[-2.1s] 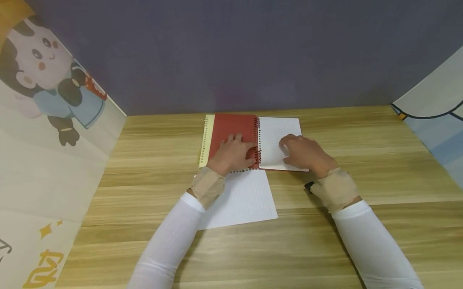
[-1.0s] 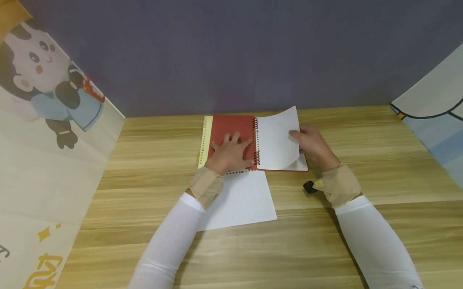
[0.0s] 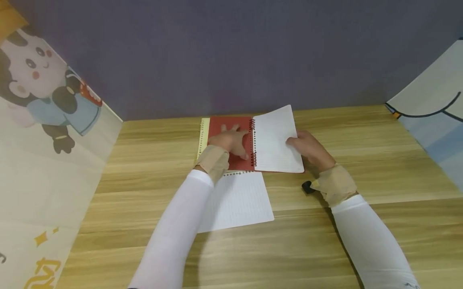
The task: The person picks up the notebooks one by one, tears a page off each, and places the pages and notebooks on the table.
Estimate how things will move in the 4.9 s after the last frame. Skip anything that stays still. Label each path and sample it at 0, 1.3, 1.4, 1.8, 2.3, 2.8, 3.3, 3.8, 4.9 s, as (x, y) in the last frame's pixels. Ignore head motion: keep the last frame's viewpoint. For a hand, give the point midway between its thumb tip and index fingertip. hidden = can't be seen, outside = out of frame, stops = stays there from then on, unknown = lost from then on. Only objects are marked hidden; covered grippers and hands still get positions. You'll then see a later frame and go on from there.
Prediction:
white lined notebook page: (277, 141) (272, 141) (272, 142) (276, 142) (279, 141) (281, 140) (282, 140) (286, 141) (287, 139)
right hand: (291, 139) (287, 152) (288, 152) (287, 151) (287, 146) (289, 144) (290, 148) (292, 148) (297, 146)

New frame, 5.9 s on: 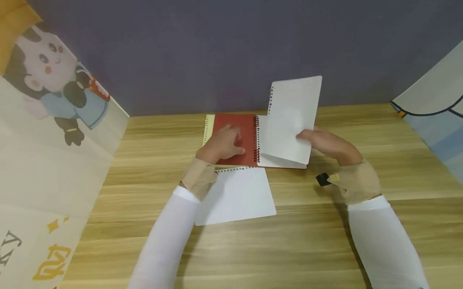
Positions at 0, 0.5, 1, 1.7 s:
white lined notebook page: (292, 120) (268, 169) (280, 195) (283, 196)
left hand: (244, 148) (234, 159) stops
right hand: (299, 129) (286, 173) (277, 207) (289, 162)

